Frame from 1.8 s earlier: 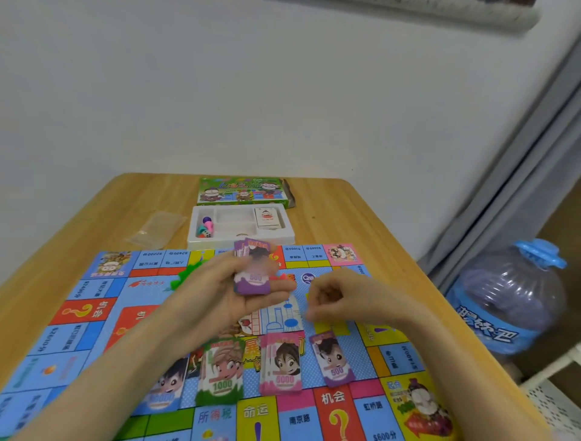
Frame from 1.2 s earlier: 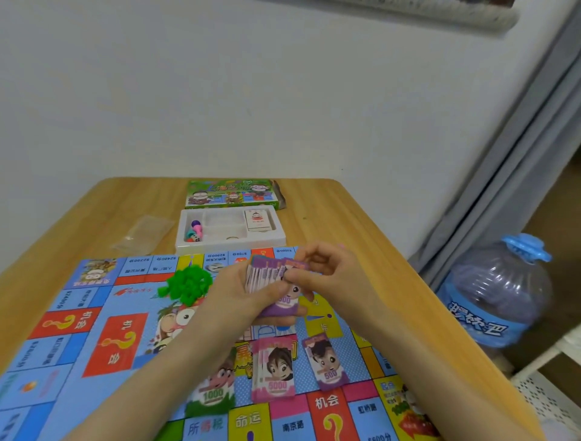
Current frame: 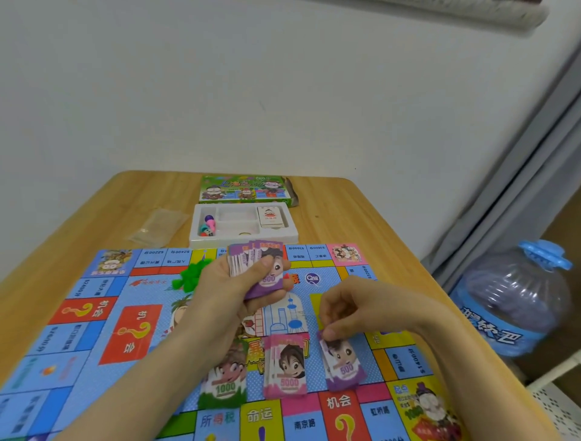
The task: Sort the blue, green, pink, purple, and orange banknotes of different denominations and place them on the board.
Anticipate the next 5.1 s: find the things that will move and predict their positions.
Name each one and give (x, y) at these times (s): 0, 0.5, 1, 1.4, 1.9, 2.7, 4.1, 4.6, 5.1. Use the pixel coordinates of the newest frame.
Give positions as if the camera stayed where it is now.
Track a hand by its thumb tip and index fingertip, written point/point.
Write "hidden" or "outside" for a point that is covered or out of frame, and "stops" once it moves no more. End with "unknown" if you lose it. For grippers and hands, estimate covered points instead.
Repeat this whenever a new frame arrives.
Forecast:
stack of purple banknotes: (257, 268) (261, 270) (260, 270) (270, 276) (281, 287) (269, 282) (282, 292) (270, 288) (267, 284)
purple 500 banknote: hidden hidden hidden (283, 279) (306, 292) (343, 348) (345, 356) (345, 356) hidden
purple 500 banknote: hidden hidden hidden hidden hidden hidden (296, 296) (308, 284) (347, 347)
left hand: (272, 257)/(280, 253) (275, 258)/(281, 254) (275, 258)/(281, 254) (290, 272)/(291, 261) (305, 285)/(307, 275) (291, 277)/(294, 272) (312, 299)/(309, 282) (298, 266)/(293, 288) (282, 249)/(291, 279)
right hand: (317, 335)/(324, 333) (317, 328)/(329, 327) (316, 339)/(324, 318) (309, 299)/(316, 293) (313, 268)/(310, 269) (319, 318)/(325, 324) (310, 281)/(307, 287) (315, 269)/(318, 266) (322, 321)/(322, 320)

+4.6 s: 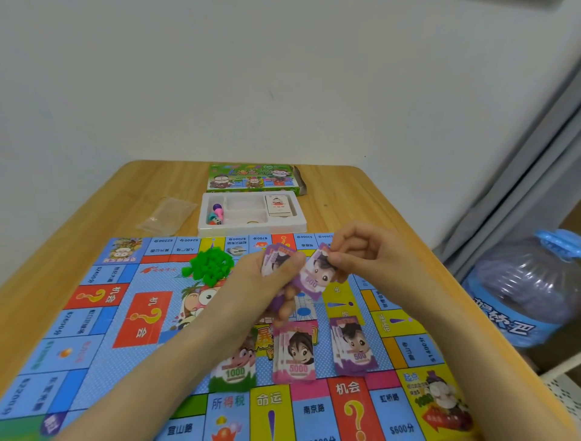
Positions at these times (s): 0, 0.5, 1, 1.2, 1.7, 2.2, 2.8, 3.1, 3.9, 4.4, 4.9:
stack of purple banknotes: (279, 275) (276, 272) (276, 273) (278, 274) (276, 272) (298, 279) (298, 289) (294, 287) (288, 275) stops
purple 500 banknote: (318, 271) (357, 334) (354, 338) (356, 337) (355, 341) (356, 341) (356, 341) (356, 341) hidden hidden hidden
purple 500 banknote: hidden hidden hidden hidden hidden hidden (316, 284) (328, 252) (344, 338) stops
left hand: (307, 253)/(302, 275) (291, 236)/(300, 267) (291, 238)/(301, 268) (292, 238)/(302, 269) (292, 237)/(300, 259) (315, 272)/(326, 266) (324, 280)/(329, 276) (319, 275)/(323, 272) (305, 262)/(311, 266) (307, 263)/(313, 267) (314, 267)/(315, 268)
right hand: (324, 257)/(328, 254) (331, 308)/(331, 307) (329, 312)/(331, 308) (329, 315)/(332, 307) (324, 309)/(332, 301) (316, 252)/(320, 257) (317, 258)/(307, 258) (333, 235)/(330, 239) (327, 335)/(326, 316) (328, 338)/(325, 313) (324, 260)/(327, 286)

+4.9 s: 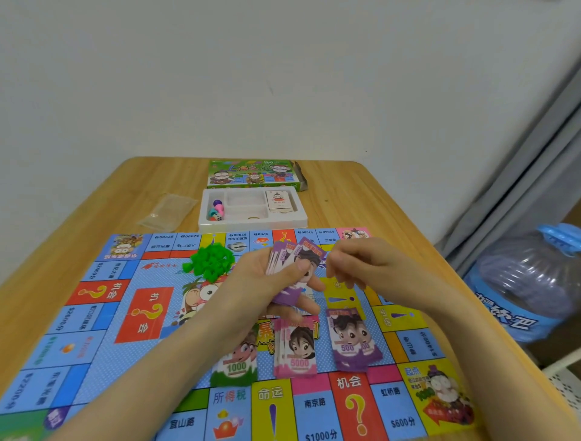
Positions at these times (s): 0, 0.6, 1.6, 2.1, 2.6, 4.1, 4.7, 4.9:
stack of purple banknotes: (292, 272) (289, 276) (275, 266) (275, 267) (275, 267) (298, 281) (290, 271) (290, 268)
purple 500 banknote: (302, 266) (306, 269) (340, 324) (345, 340) stops
purple 500 banknote: hidden hidden hidden hidden hidden (314, 283) (319, 272) (344, 243)
left hand: (314, 261)/(316, 263) (322, 276)/(318, 269) (297, 240)/(299, 262) (298, 241)/(300, 261) (298, 240)/(301, 261) (321, 279)/(326, 265) (314, 269)/(317, 260) (306, 261)/(309, 251)
right hand: (324, 255)/(328, 281) (308, 268)/(311, 263) (327, 299)/(324, 303) (324, 323)/(326, 318) (324, 330)/(326, 304) (310, 266)/(323, 263) (332, 240)/(322, 245) (349, 222)/(346, 227)

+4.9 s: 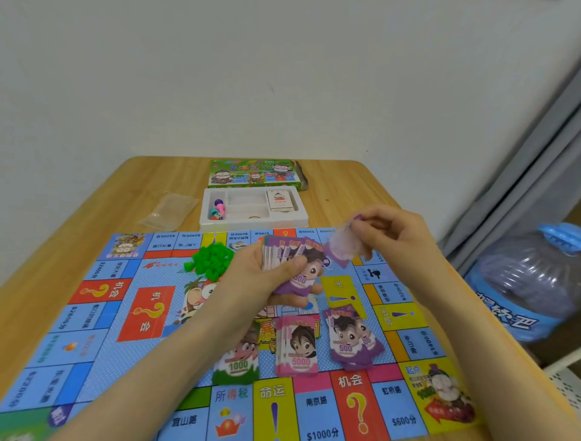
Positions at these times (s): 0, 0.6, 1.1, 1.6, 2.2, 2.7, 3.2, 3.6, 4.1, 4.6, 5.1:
purple 500 banknote: (345, 242) (353, 334) (356, 338) (353, 338) (351, 342) (351, 342) hidden hidden hidden hidden hidden
purple 500 banknote: (307, 267) (302, 262) (302, 261) (302, 261) (312, 280) (352, 263) (355, 334) (351, 336) stops
left hand: (307, 260)/(310, 250) (301, 253)/(306, 247) (301, 253)/(307, 247) (302, 254)/(307, 247) (317, 275)/(315, 259) (301, 258)/(313, 254) (300, 257)/(311, 252) (300, 258)/(311, 254) (299, 256)/(309, 252) stops
right hand: (350, 221)/(347, 226) (334, 317)/(339, 313) (335, 331)/(339, 312) (329, 322)/(340, 310) (319, 257)/(320, 260) (339, 232)/(339, 242) (327, 304)/(329, 310) (327, 313)/(332, 311) (338, 362)/(318, 308) (346, 379)/(305, 315) (339, 357)/(311, 303)

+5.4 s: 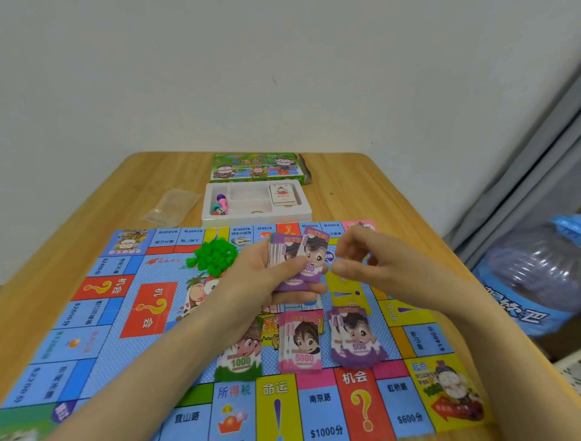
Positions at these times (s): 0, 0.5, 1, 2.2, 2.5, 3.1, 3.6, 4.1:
stack of purple banknotes: (295, 261) (291, 263) (286, 260) (285, 260) (284, 260) (293, 265) (297, 274) (295, 272)
purple 500 banknote: (312, 256) (345, 261) (362, 333) stops
left hand: (309, 257)/(315, 250) (311, 259)/(316, 264) (302, 250)/(305, 258) (303, 248)/(310, 255) (302, 249)/(309, 254) (316, 259)/(322, 259) (327, 279)/(331, 271) (324, 261)/(325, 268)
right hand: (335, 271)/(332, 260) (340, 235)/(337, 235) (336, 305)/(340, 306) (357, 386)/(312, 313) (360, 376)/(310, 314) (331, 263)/(330, 266) (310, 262)/(315, 258) (325, 245)/(321, 242)

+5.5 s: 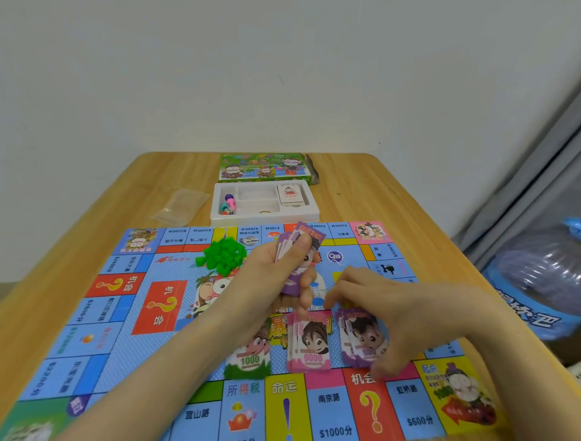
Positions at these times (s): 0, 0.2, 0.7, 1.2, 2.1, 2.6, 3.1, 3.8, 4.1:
stack of purple banknotes: (296, 259) (296, 261) (295, 260) (295, 259) (296, 260) (297, 261) (300, 258) (308, 274) (300, 261)
purple 500 banknote: (365, 337) (366, 336) (368, 336) (368, 339) (370, 341) (361, 349) (362, 338) stops
purple 500 banknote: (304, 250) (305, 252) (304, 251) (304, 250) (304, 252) (306, 253) (305, 249) (336, 260) (380, 251)
left hand: (314, 235)/(319, 258) (313, 237)/(319, 259) (312, 236)/(317, 258) (312, 236)/(318, 259) (312, 236)/(317, 259) (314, 239)/(319, 260) (311, 251)/(318, 257) (337, 278)/(340, 268) (321, 261)/(325, 253)
right hand: (362, 375)/(316, 309) (362, 369)/(319, 305) (362, 373)/(329, 337) (366, 394)/(323, 337) (378, 377)/(349, 319) (363, 397)/(320, 315) (343, 360)/(326, 298) (339, 237)/(344, 236) (363, 227)/(365, 235)

